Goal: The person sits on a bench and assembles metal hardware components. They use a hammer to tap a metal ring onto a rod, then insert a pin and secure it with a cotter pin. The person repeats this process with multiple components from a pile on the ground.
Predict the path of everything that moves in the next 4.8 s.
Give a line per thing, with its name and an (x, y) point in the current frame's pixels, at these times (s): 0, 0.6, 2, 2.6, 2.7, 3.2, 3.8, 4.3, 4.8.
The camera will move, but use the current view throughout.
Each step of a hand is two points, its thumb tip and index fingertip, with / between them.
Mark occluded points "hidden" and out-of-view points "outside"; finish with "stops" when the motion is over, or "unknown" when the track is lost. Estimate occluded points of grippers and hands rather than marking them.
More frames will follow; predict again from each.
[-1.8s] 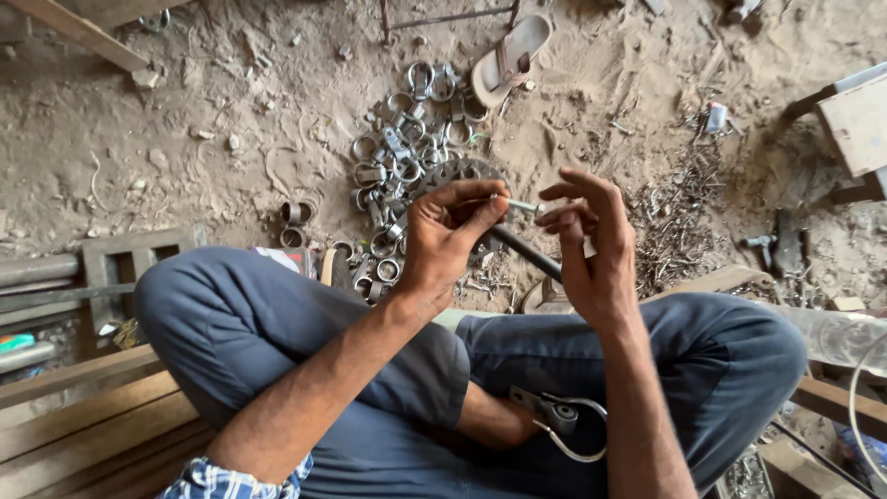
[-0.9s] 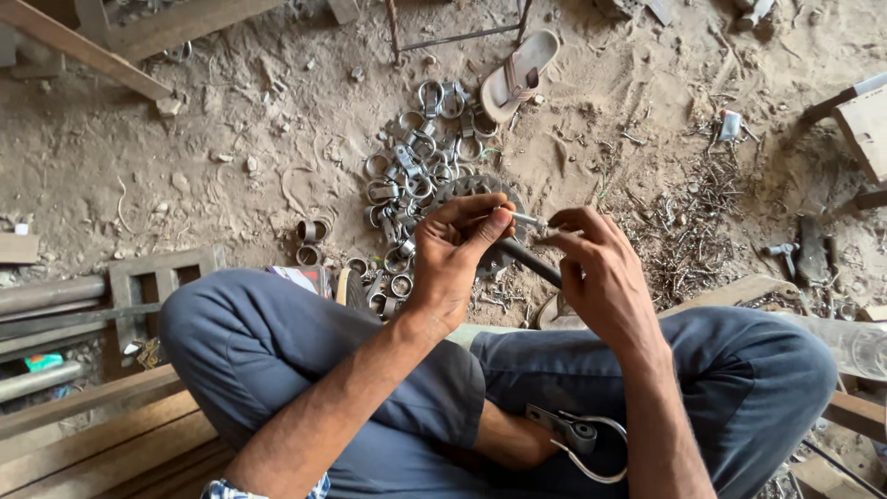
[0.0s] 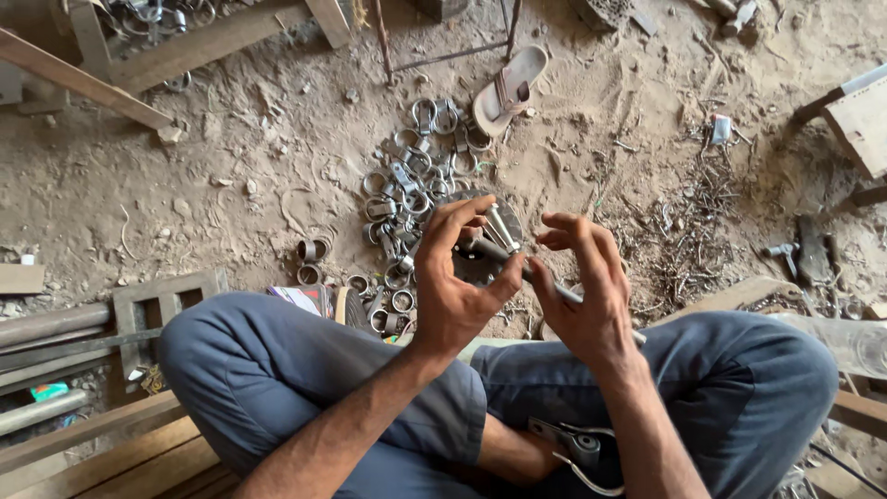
silver bolt with nut: (504, 227) (497, 229) (489, 226) (493, 227) (490, 224) (522, 240) (518, 240) (497, 230) (499, 230)
left hand: (518, 257)/(490, 198) (516, 258)/(479, 198) (508, 257)/(474, 195) (508, 252)/(477, 195) (512, 258)/(477, 198) (535, 275)/(522, 219) (533, 266)/(516, 217) (514, 256)/(484, 201) (513, 258)/(484, 200)
right hand: (534, 261)/(553, 217) (563, 256)/(548, 215) (547, 276)/(515, 228) (531, 272)/(515, 216) (526, 280)/(502, 225) (532, 272)/(522, 240) (529, 267)/(530, 231) (553, 277)/(522, 231) (551, 273)/(521, 217)

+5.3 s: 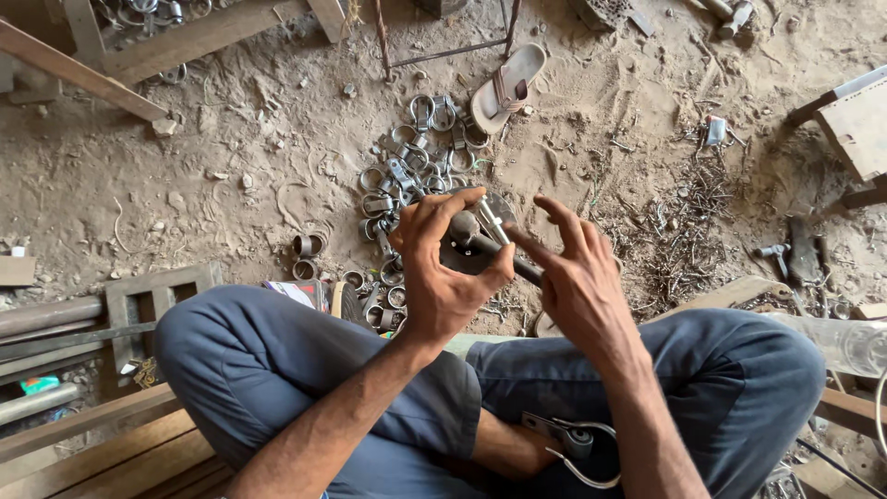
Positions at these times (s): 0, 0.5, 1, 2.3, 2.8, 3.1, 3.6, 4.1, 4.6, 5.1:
silver bolt with nut: (493, 220) (495, 224) (507, 228) (520, 243) (518, 240) (522, 244) (516, 241) (512, 237) stops
left hand: (510, 249)/(480, 192) (513, 252)/(485, 193) (521, 259)/(495, 200) (532, 273)/(510, 213) (531, 270)/(509, 212) (535, 271)/(515, 215) (531, 270)/(509, 212) (527, 267)/(505, 207) stops
right hand: (553, 272)/(509, 218) (560, 272)/(516, 210) (572, 275)/(524, 218) (562, 271)/(518, 230) (578, 268)/(572, 232) (566, 269)/(538, 235) (584, 267)/(569, 233) (585, 249)/(547, 218) (568, 260)/(536, 215) (563, 264)/(530, 239)

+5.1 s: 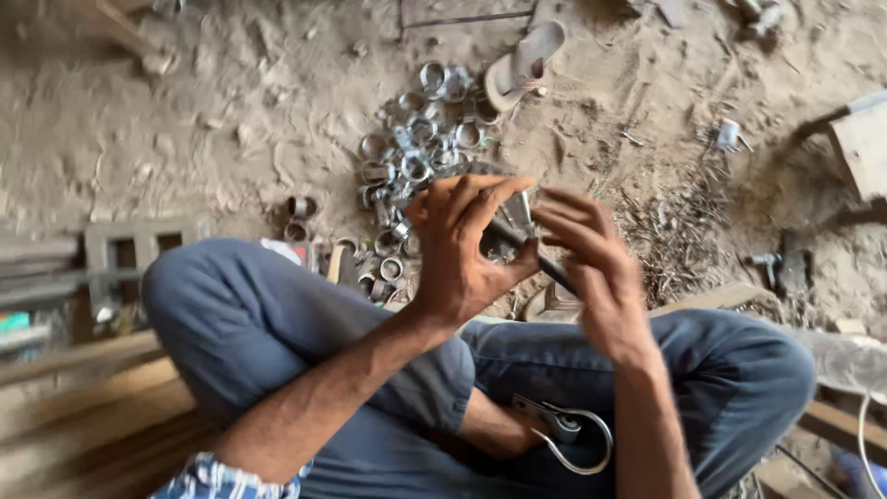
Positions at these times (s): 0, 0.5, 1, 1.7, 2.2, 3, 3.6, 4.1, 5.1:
silver bolt with nut: (527, 212) (538, 221) (527, 209) (530, 211) (549, 230) (538, 218) (523, 200) (518, 201) (546, 222)
left hand: (541, 244)/(527, 185) (553, 253)/(531, 184) (542, 240)/(524, 178) (542, 251)/(523, 182) (547, 267)/(553, 217) (535, 250)/(537, 202) (528, 234)/(527, 187) (516, 226)/(518, 176) (534, 227)/(540, 210)
right hand: (578, 248)/(546, 219) (589, 246)/(560, 216) (594, 239)/(560, 212) (586, 256)/(573, 212) (545, 259)/(551, 238) (546, 256)/(540, 230) (600, 256)/(573, 212) (571, 258)/(556, 204) (554, 240)/(563, 218)

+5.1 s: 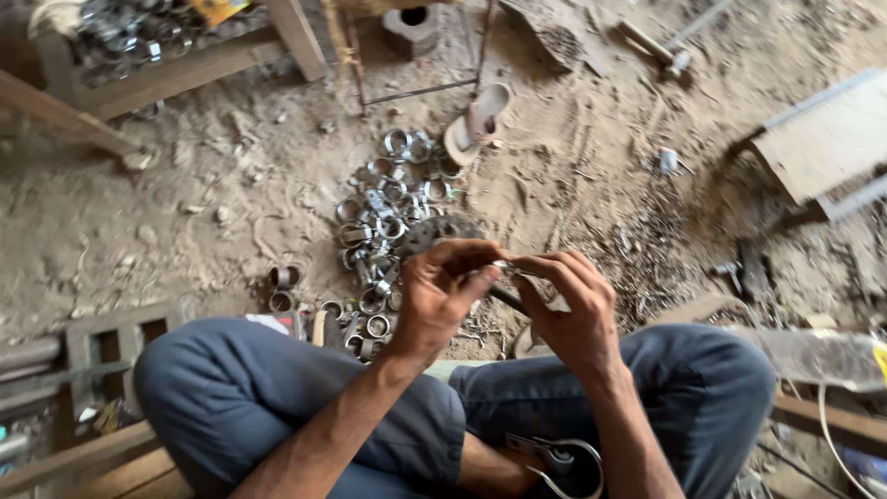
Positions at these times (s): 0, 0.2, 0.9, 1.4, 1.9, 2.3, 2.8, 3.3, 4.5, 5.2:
silver bolt with nut: (504, 266) (506, 265) (510, 278) (507, 280) (494, 281) (495, 283) (503, 270) stops
left hand: (494, 272)/(497, 257) (495, 266)/(500, 251) (488, 273)/(488, 289) (488, 271)/(486, 297) (484, 268)/(481, 289) (476, 259)/(471, 290) (486, 264)/(486, 275) (519, 300)/(500, 247) (520, 300)/(503, 238) (522, 305)/(497, 244)
right hand: (514, 281)/(518, 261) (513, 277)/(513, 259) (514, 284)/(515, 267) (512, 289)/(514, 270) (503, 291)/(500, 279) (494, 294)/(494, 273) (509, 281)/(511, 261) (512, 285)/(511, 266) (516, 279)/(495, 275) (541, 259)/(501, 274)

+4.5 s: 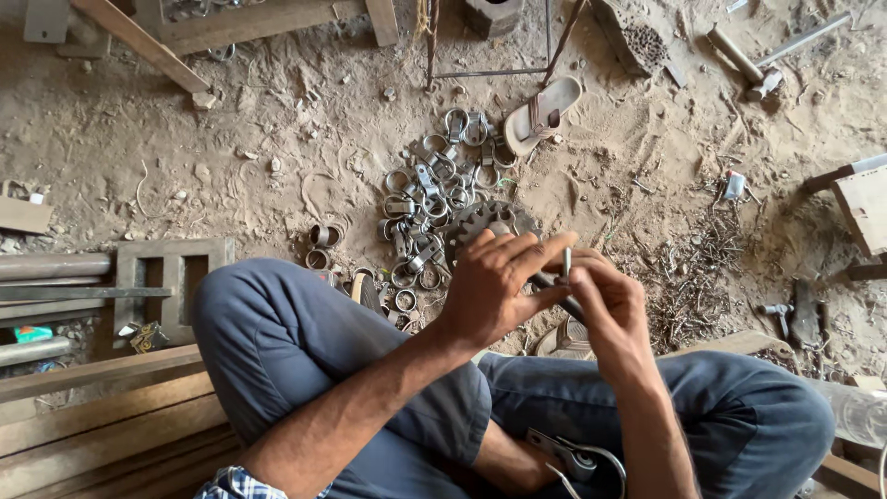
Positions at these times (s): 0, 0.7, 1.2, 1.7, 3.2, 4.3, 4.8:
silver bolt with nut: (567, 263) (568, 265) (565, 267) (566, 273) (566, 278) (577, 298) (562, 282)
left hand: (575, 297)/(572, 231) (578, 302)/(564, 236) (578, 300)/(555, 235) (578, 314)/(560, 244) (569, 312)/(575, 254) (584, 336)/(577, 269) (568, 313)/(560, 245)
right hand: (576, 275)/(552, 268) (606, 259)/(556, 268) (636, 264)/(577, 280) (575, 287)/(601, 248) (566, 309)/(582, 221) (572, 309)/(611, 217) (599, 263)/(656, 208)

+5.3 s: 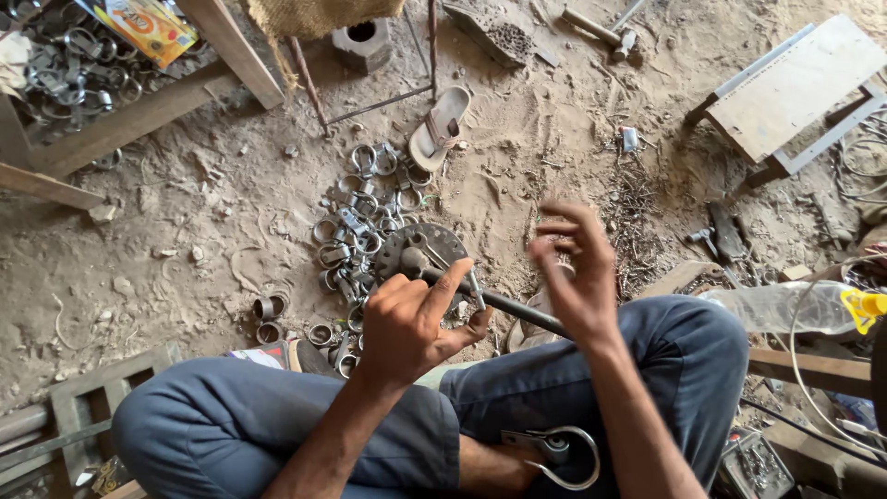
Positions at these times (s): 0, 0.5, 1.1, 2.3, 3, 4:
silver bolt with nut: (475, 288) (477, 286) (481, 294) (497, 281) (496, 282) (491, 272)
left hand: (488, 313)/(463, 255) (486, 309)/(463, 256) (492, 316)/(466, 261) (519, 322)/(484, 252) (516, 317)/(482, 251) (509, 308)/(473, 239)
right hand: (527, 239)/(538, 203) (481, 274)/(465, 286) (499, 278)/(498, 227) (536, 244)/(535, 196) (576, 215)/(576, 181) (591, 235)/(514, 258)

